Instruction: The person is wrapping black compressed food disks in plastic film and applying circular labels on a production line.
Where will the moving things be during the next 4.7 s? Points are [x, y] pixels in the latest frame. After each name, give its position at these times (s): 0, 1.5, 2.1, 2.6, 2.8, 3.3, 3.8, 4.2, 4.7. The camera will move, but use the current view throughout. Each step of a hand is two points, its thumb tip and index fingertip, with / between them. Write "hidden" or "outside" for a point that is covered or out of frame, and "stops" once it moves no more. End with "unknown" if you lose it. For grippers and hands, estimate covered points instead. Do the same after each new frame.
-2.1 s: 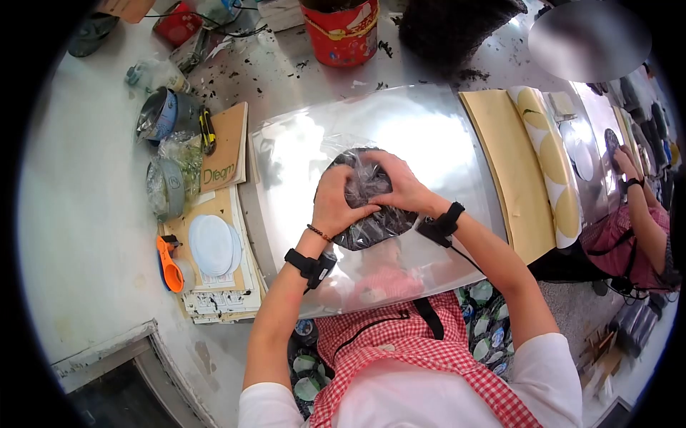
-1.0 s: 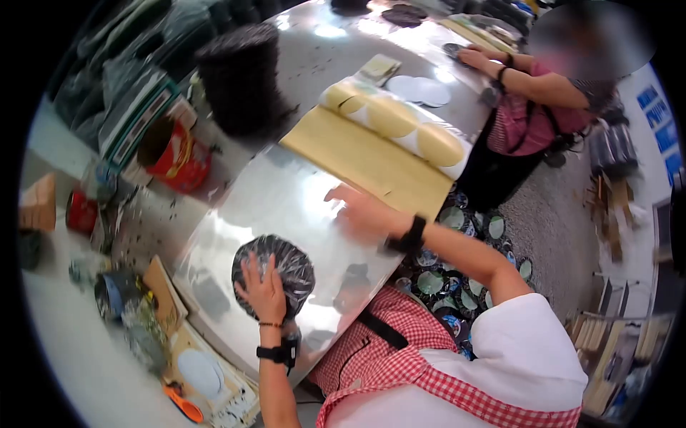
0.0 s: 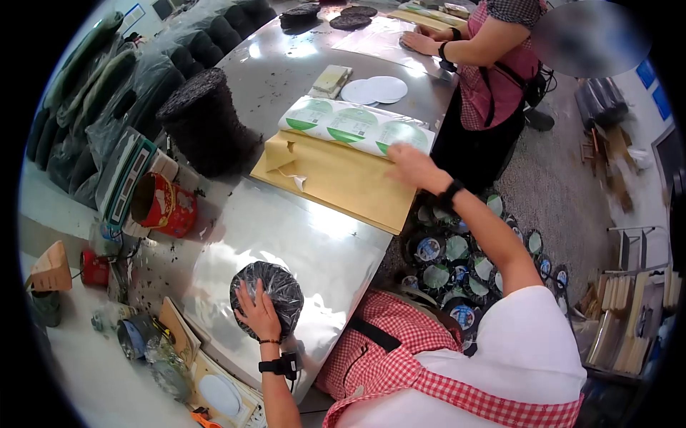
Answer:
black seaweed disk wrapped in film: [267, 301] [259, 309] [267, 305] [269, 303] [271, 301] outside hidden hidden hidden
black seaweed disk: hidden hidden hidden hidden hidden hidden hidden [170, 105] [212, 76]
round green label: [404, 137] [252, 307] [258, 308] [262, 302] [266, 300] outside hidden hidden hidden
round blue and white label: hidden hidden hidden hidden hidden [215, 399] [213, 397] [214, 395] [204, 415]
left hand: [264, 293]/[259, 279] [267, 299]/[258, 288] [276, 320]/[260, 305] [276, 320]/[249, 309] [258, 332]/[235, 338] outside [226, 399]/[224, 398] [225, 391]/[222, 391] [194, 416]/[197, 414]
right hand: [387, 165]/[390, 154] [261, 309]/[252, 298] [258, 316]/[242, 307] [279, 324]/[249, 307] [295, 275]/[275, 242] [306, 307]/[284, 298] [279, 272]/[265, 259] [176, 100]/[175, 86] [240, 59]/[245, 60]

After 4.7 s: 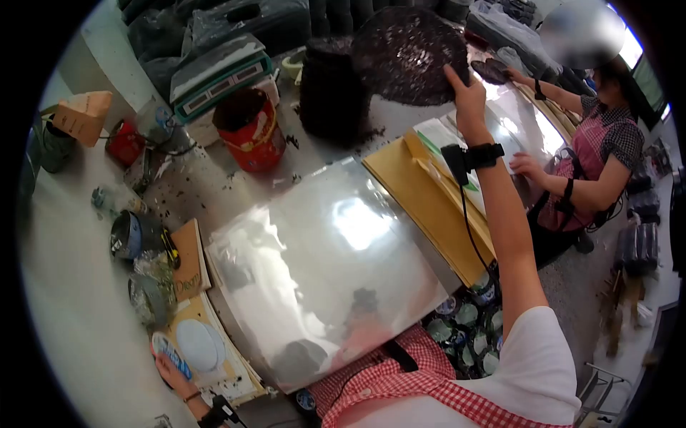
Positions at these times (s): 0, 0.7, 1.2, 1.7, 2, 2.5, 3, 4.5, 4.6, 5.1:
black seaweed disk: [409, 56] [303, 273] [306, 281] [306, 285] [310, 291] [304, 284] stops
clear plastic film sheet: [322, 273] [322, 273] [318, 273] [319, 275] [316, 266] [308, 263] [313, 263] [317, 274] [316, 276] [313, 281]
left hand: [158, 351]/[161, 350] [317, 346]/[310, 325] [310, 371]/[301, 364] [303, 360]/[299, 357] [315, 311]/[292, 304] [321, 298]/[297, 284] [314, 287]/[304, 279] [307, 283]/[295, 270] [310, 288]/[295, 269] [304, 275]/[294, 255]
right hand: [448, 64]/[445, 66] [337, 292]/[314, 290] [334, 324]/[314, 299] [329, 323]/[316, 305] [341, 311]/[339, 308] [327, 296]/[324, 270] [315, 293]/[312, 278] [306, 282]/[291, 252] [313, 284]/[294, 263] [321, 289]/[306, 252]

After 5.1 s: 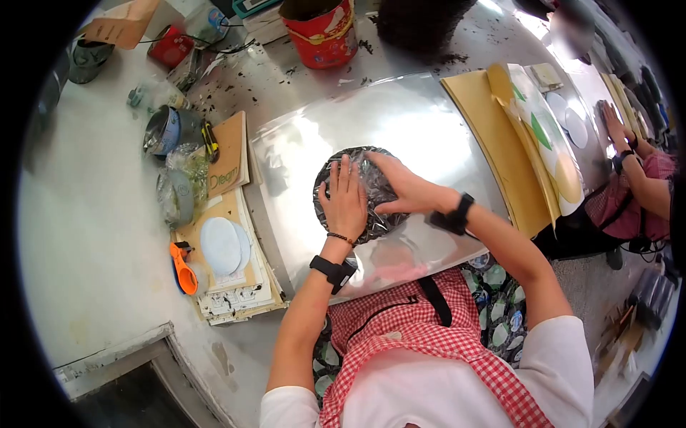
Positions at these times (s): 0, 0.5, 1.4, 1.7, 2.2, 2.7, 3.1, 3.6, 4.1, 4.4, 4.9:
black seaweed disk: [361, 195] [368, 196] [368, 195] [368, 196] [366, 197] [363, 196] [363, 201] [360, 201] [363, 203] [360, 201] [268, 356]
round green label: hidden [567, 133] [550, 127] [566, 144] [559, 127] [520, 119] [360, 195] [349, 200] [351, 202] [357, 204] [264, 360]
clear plastic film sheet: [361, 195] [368, 196] [368, 195] [368, 196] [366, 197] [363, 196] [363, 201] [360, 201] [363, 203] [360, 201] [268, 356]
left hand: [360, 183]/[353, 159] [371, 188]/[375, 169] [369, 188]/[373, 172] [368, 188]/[365, 164] [367, 187]/[352, 160] [367, 187]/[353, 163] [370, 196]/[363, 175] [370, 203]/[358, 178] [341, 215]/[326, 190] [332, 214]/[305, 196] [254, 367]/[250, 360]
right hand: [378, 200]/[370, 156] [487, 159]/[496, 141] [538, 130]/[540, 130] [594, 135]/[590, 137] [563, 125]/[565, 127] [527, 163]/[527, 143] [403, 205]/[371, 203] [353, 193]/[347, 166] [348, 213]/[336, 186] [388, 212]/[375, 173] [409, 224]/[395, 196]

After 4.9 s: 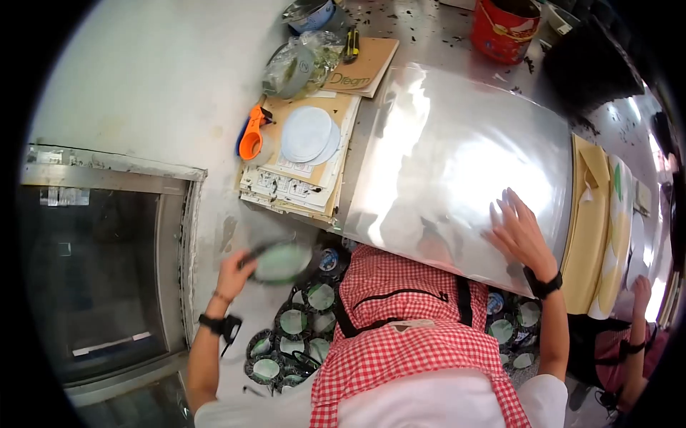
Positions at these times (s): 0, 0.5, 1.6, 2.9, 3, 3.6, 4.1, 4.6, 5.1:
black seaweed disk: hidden hidden [663, 140] [572, 164] [522, 152] [474, 169] stops
black seaweed disk: hidden hidden [635, 101] [623, 149] stops
round blue and white label: [305, 134] [324, 118] [293, 106] [470, 170] [468, 170] hidden hidden hidden hidden
clear plastic film sheet: [456, 171] [456, 171] [456, 171] [456, 171] [456, 171] [465, 181] [465, 183] [465, 168] [463, 166]
left hand: [258, 264]/[258, 255] [312, 140]/[308, 133] [284, 108]/[290, 106] [461, 203]/[472, 177] [453, 217]/[463, 189] [404, 240]/[408, 226] [401, 230]/[399, 227] [478, 204]/[464, 175] [474, 191]/[470, 161]
right hand: [495, 227]/[500, 196] [545, 188]/[556, 173] unknown

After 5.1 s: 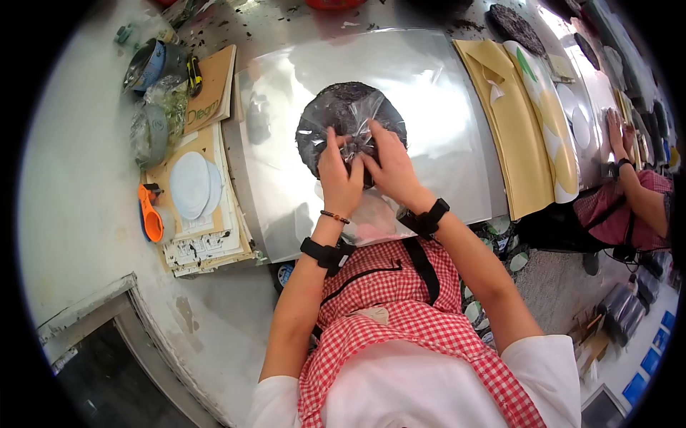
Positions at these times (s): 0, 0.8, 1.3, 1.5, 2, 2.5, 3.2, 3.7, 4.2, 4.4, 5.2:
black seaweed disk: [352, 135] [349, 140] [354, 144] [355, 145] [354, 147] [349, 143] [330, 158] [330, 160] [347, 144] [351, 142] [359, 146]
round green label: [531, 65] [531, 65] [531, 65] [531, 65] [531, 65] [531, 65] [544, 66] [540, 58] [389, 89] [354, 125] [352, 134]
clear plastic film sheet: [353, 126] [348, 128] [351, 131] [351, 135] [351, 139] [349, 140] [339, 152] [337, 154] [348, 143] [350, 141] [358, 144]
yellow and white label backing sheet: [548, 120] [548, 120] [548, 120] [548, 120] [548, 120] [548, 120] [559, 119] [556, 107] [545, 111] stops
left hand: [361, 153]/[341, 126] [351, 139]/[336, 123] [351, 138]/[338, 118] [352, 127]/[330, 98] [347, 131]/[338, 122] [355, 128]/[350, 104] [363, 138]/[366, 117] [361, 138]/[357, 111] [358, 137]/[353, 116] [364, 138]/[361, 116] [333, 146]/[324, 113]
right hand: [362, 154]/[362, 126] [359, 148]/[360, 113] [355, 141]/[349, 101] [358, 147]/[345, 113] [356, 142]/[347, 102] [361, 148]/[362, 103] [531, 70]/[535, 71] [539, 58]/[540, 59] [433, 122]/[415, 96] [387, 149]/[359, 133] [340, 124]/[338, 97]

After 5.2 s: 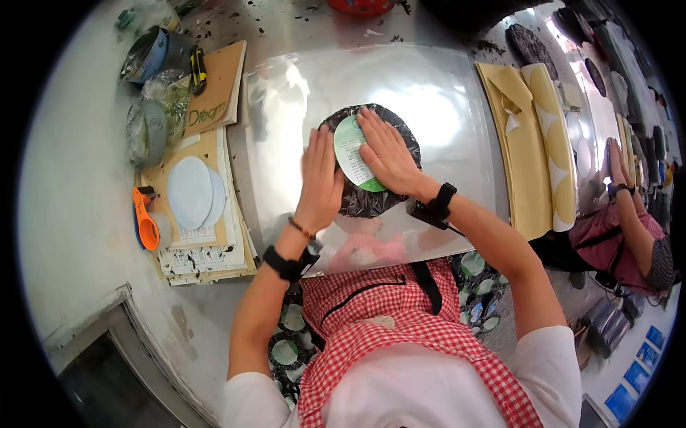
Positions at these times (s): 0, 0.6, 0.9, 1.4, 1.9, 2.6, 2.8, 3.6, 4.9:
black seaweed disk: [368, 160] [360, 157] [334, 164] [258, 377] hidden hidden hidden hidden hidden
black seaweed disk: [532, 49] [532, 49] [532, 49] [533, 48] [539, 55] [598, 109] [571, 135] [431, 124] [371, 156]
round green label: [367, 153] [363, 150] [335, 158] [258, 374] hidden hidden hidden hidden hidden
round blue and white label: [190, 193] [190, 193] [190, 193] [190, 193] [189, 189] [189, 190] [186, 192] [372, 165] hidden
clear plastic film sheet: [368, 160] [360, 157] [334, 164] [258, 377] hidden hidden hidden hidden hidden
clear plastic film sheet: hidden hidden hidden [364, 154] [364, 154] [364, 154] [364, 154] [364, 154] [366, 140]
left hand: [352, 169]/[345, 133] [347, 169]/[331, 137] [326, 171]/[307, 151] [242, 366]/[239, 354] [203, 186]/[195, 184] [197, 187]/[190, 189] [179, 189]/[177, 192] [354, 231]/[355, 199] [381, 182]/[355, 155]
right hand: [360, 146]/[359, 115] [350, 181]/[338, 146] [388, 191]/[384, 153] [548, 65]/[541, 49] [525, 66]/[522, 58] [623, 128]/[626, 129] [591, 167]/[603, 153] [448, 186]/[440, 162] [382, 181]/[389, 171]

